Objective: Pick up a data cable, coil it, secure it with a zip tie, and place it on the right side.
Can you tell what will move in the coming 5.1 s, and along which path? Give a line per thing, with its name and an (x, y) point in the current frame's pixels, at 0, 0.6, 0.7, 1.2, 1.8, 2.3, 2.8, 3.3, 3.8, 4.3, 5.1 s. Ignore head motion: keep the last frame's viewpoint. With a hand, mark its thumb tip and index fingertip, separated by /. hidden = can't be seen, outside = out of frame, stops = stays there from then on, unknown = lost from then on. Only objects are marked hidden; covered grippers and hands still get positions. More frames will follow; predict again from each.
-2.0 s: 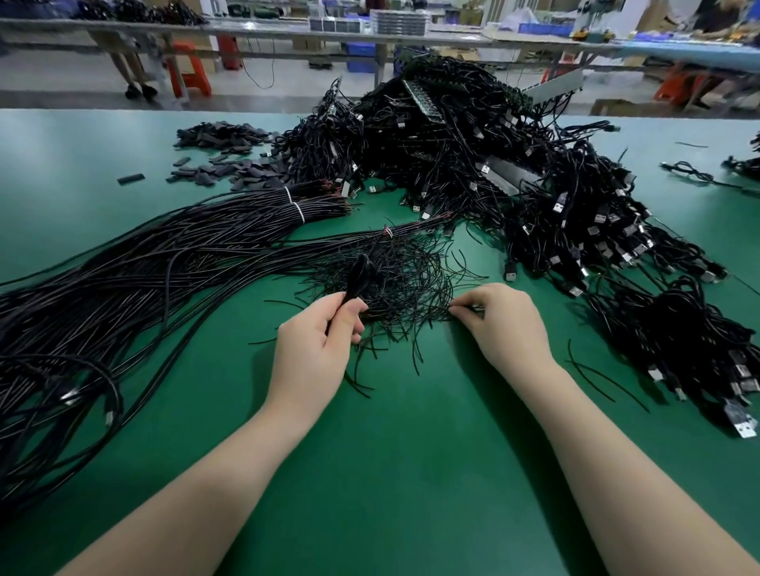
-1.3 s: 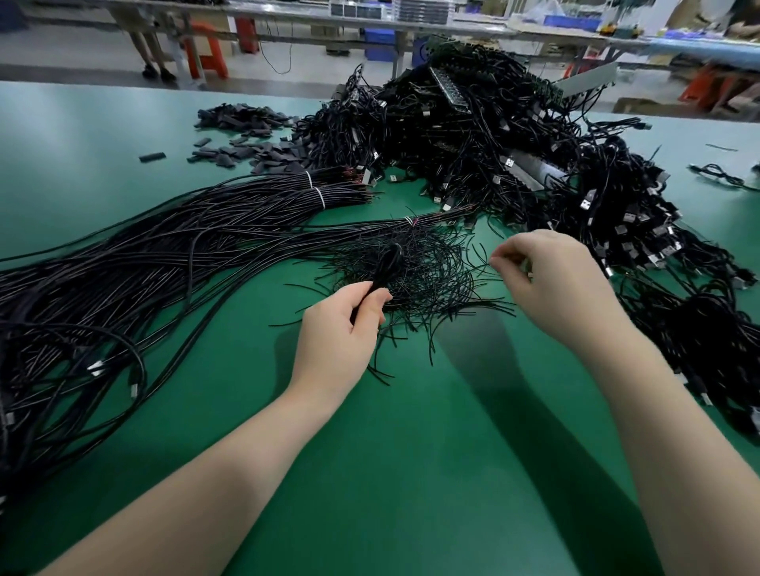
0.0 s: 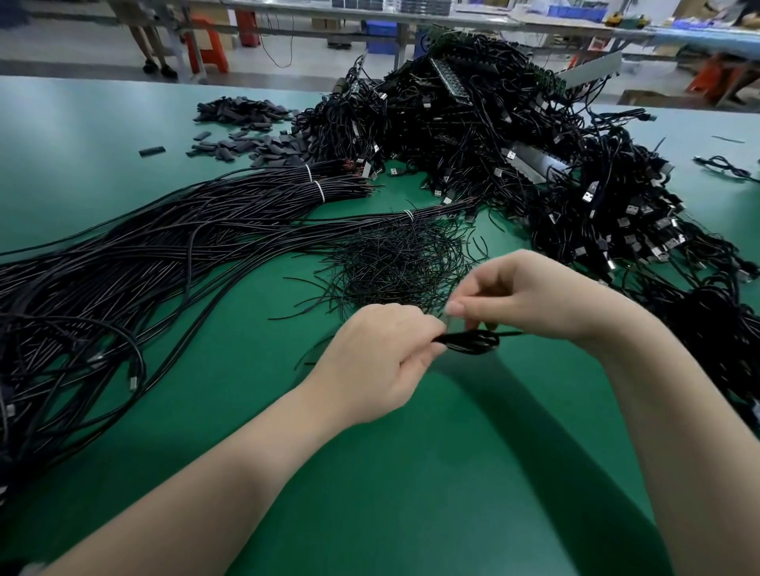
black USB data cable: (457, 341) (372, 280) (380, 286) (403, 308) (379, 273) (388, 263) (396, 288) (391, 292) (395, 302) (403, 328) (408, 289)
thin black twist tie: (448, 323) (391, 286) (394, 293) (404, 306) (389, 281) (390, 274) (406, 271) (398, 283) (402, 290) (419, 308) (421, 293)
left hand: (437, 336)/(424, 345) (376, 278)/(390, 293) (386, 284)/(399, 297) (401, 308)/(395, 328) (383, 276)/(403, 278) (382, 274)/(402, 262) (397, 269)/(416, 285) (393, 284)/(403, 287) (402, 288)/(414, 291) (420, 309)/(430, 311) (411, 298)/(409, 278)
right hand: (439, 310)/(448, 317) (406, 283)/(416, 290) (416, 288)/(420, 294) (408, 296)/(413, 298) (406, 261)/(413, 276) (390, 279)/(394, 284) (408, 273)/(412, 281) (400, 286)/(405, 287) (404, 295)/(407, 294) (437, 305)/(436, 314) (414, 301)/(410, 300)

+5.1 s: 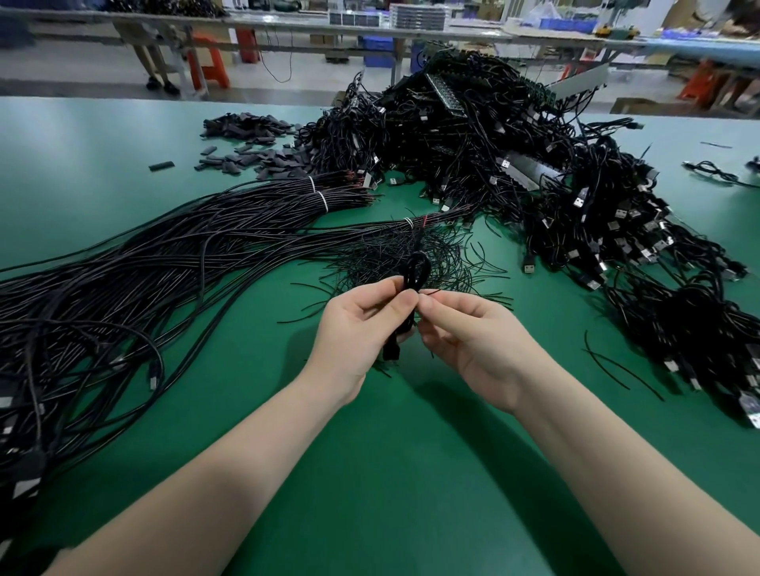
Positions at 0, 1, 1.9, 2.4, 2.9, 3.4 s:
black USB data cable: (410, 291) (385, 316) (381, 275) (392, 280) (391, 326) (399, 305)
thin black twist tie: (422, 293) (400, 294) (390, 282) (399, 285) (401, 288) (400, 306)
left hand: (412, 298)/(410, 281) (404, 298)/(409, 318) (387, 283)/(385, 274) (392, 288)/(385, 275) (398, 278)/(415, 297) (397, 290)/(420, 310)
right hand: (416, 301)/(412, 300) (436, 292)/(421, 302) (387, 287)/(388, 288) (394, 292)/(400, 299) (416, 298)/(405, 294) (394, 312)/(395, 291)

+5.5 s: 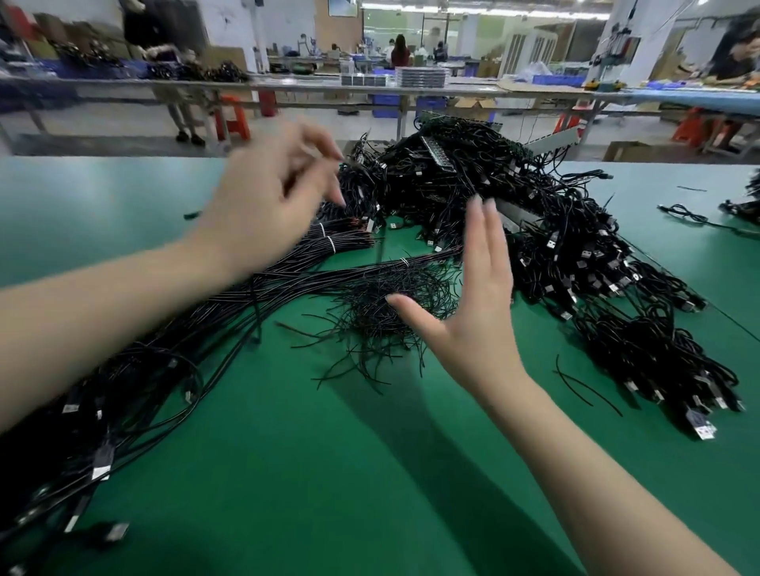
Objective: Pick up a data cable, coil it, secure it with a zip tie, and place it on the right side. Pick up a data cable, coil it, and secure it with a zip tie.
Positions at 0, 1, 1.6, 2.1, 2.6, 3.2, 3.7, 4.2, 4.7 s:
black USB data cable: hidden (384, 307) (388, 314) (393, 302) (387, 242) (385, 244) (384, 298) (389, 247) (391, 239)
left hand: (331, 156)/(336, 145) (385, 142)/(407, 178) (409, 200)/(441, 232) (425, 266)/(446, 318) (386, 186)/(425, 228) (385, 196)/(431, 227) (429, 246)/(434, 318) (403, 197)/(418, 215) (398, 189)/(415, 205)
right hand: (392, 287)/(456, 202) (425, 353)/(424, 319) (388, 244)/(382, 264) (422, 255)/(435, 294) (401, 258)/(396, 285) (430, 242)/(412, 270) (454, 233)/(468, 272) (397, 278)/(403, 284) (395, 276)/(405, 289)

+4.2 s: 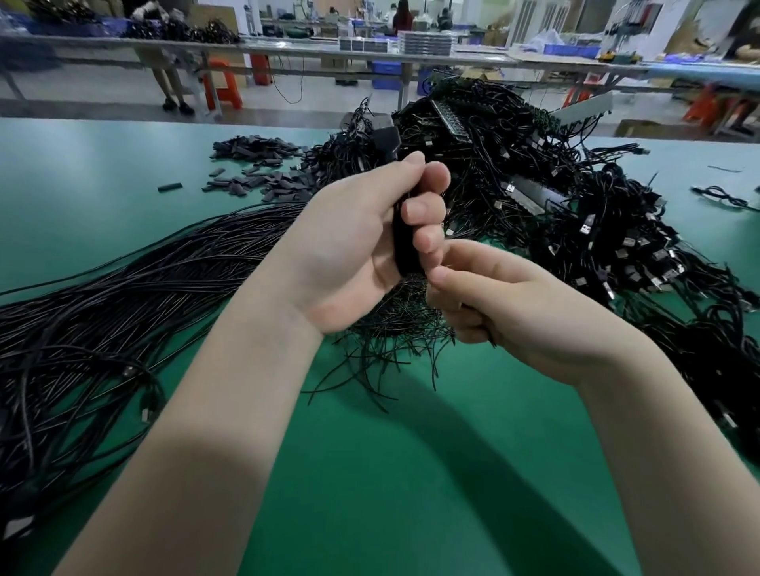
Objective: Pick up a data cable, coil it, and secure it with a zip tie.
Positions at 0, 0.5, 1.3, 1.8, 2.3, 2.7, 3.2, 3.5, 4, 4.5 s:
black USB data cable: (405, 232) (409, 221) (420, 251) (435, 336) (423, 322) (370, 247) (370, 297) (375, 296) (376, 297) (382, 302)
thin black twist tie: hidden hidden hidden hidden hidden hidden hidden (445, 318) (466, 316) (450, 277)
left hand: (427, 160)/(450, 187) (421, 149)/(448, 172) (421, 225)/(417, 261) (449, 362)/(447, 333) (409, 323)/(397, 329) (371, 254)/(380, 284) (370, 306)/(375, 328) (372, 307)/(376, 330) (377, 307)/(377, 332) (381, 310)/(374, 340)
right hand: (415, 276)/(425, 284) (413, 274)/(427, 293) (417, 270)/(418, 292) (430, 332)/(441, 362) (459, 278)/(431, 311) (449, 314)/(450, 314) (439, 314)/(439, 306) (449, 311)/(447, 311) (471, 310)/(470, 312) (467, 273)/(448, 270)

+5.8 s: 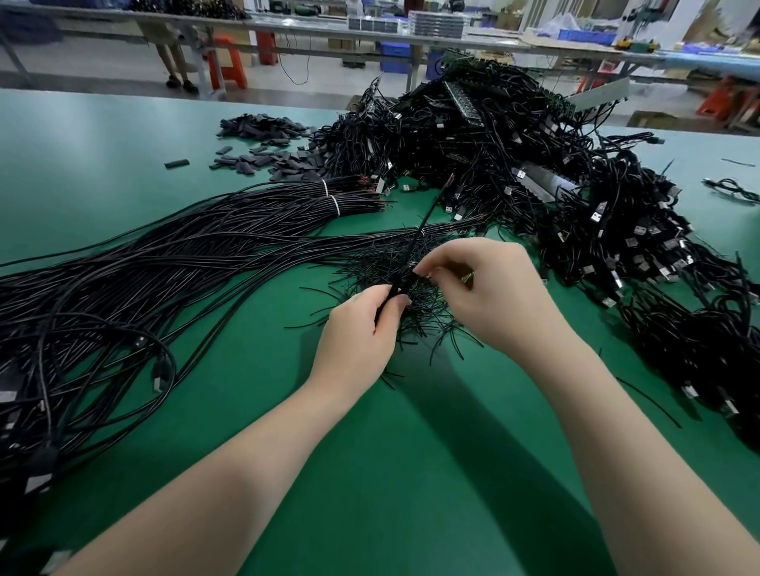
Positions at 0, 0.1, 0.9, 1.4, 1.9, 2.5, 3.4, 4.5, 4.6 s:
black USB data cable: (397, 289) (398, 287) (404, 301) (467, 351) (419, 285) stops
thin black twist tie: (425, 276) (431, 272) (407, 292) (461, 333) (428, 293) (425, 302) (422, 303) (429, 294) (428, 295)
left hand: (400, 294)/(394, 324) (402, 294)/(395, 321) (406, 301)/(395, 323) (457, 345)/(448, 350) (414, 293)/(432, 305) (411, 295)/(410, 280) (413, 293)/(425, 290) (413, 290)/(432, 280) (412, 290)/(429, 279)
right hand: (439, 268)/(414, 270) (444, 264)/(422, 266) (410, 276)/(410, 281) (460, 328)/(466, 331) (429, 291)/(431, 301) (428, 311)/(424, 305) (427, 302)/(432, 305) (430, 291)/(427, 309) (429, 292)/(429, 303)

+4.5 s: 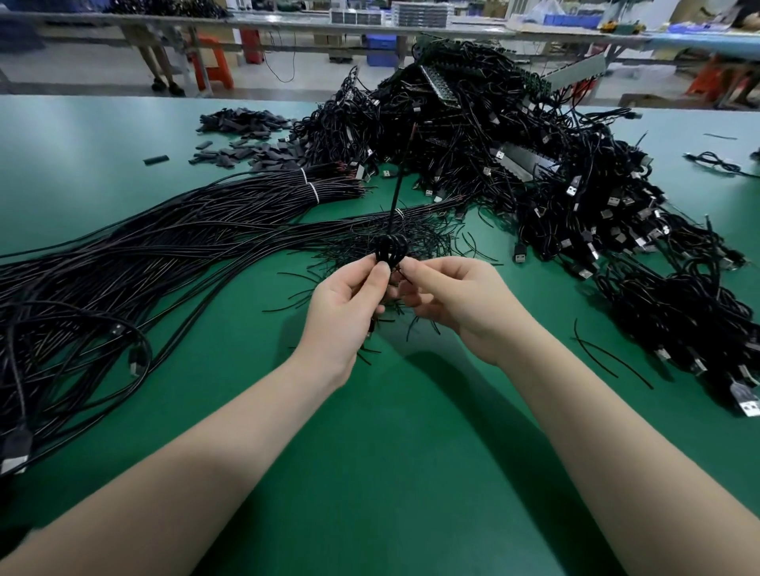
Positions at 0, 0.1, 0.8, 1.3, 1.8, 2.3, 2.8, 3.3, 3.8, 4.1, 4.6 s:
black USB data cable: (389, 261) (389, 261) (396, 263) (390, 283) (391, 271) (385, 264) (388, 268) (387, 290) (395, 271) (392, 269) (394, 288)
left hand: (384, 265)/(401, 255) (384, 266)/(400, 254) (388, 269)/(394, 251) (402, 272)/(402, 277) (392, 273)/(394, 261) (385, 262)/(387, 265) (390, 268)/(395, 263) (397, 275)/(398, 284) (395, 275)/(398, 265) (395, 274)/(398, 263) (393, 272)/(409, 276)
right hand: (399, 265)/(396, 282) (398, 265)/(398, 276) (397, 276)/(401, 275) (422, 259)/(415, 259) (397, 274)/(396, 276) (407, 270)/(400, 255) (405, 266)/(396, 270) (436, 268)/(422, 279) (403, 268)/(401, 284) (400, 276)/(405, 283) (430, 272)/(416, 268)

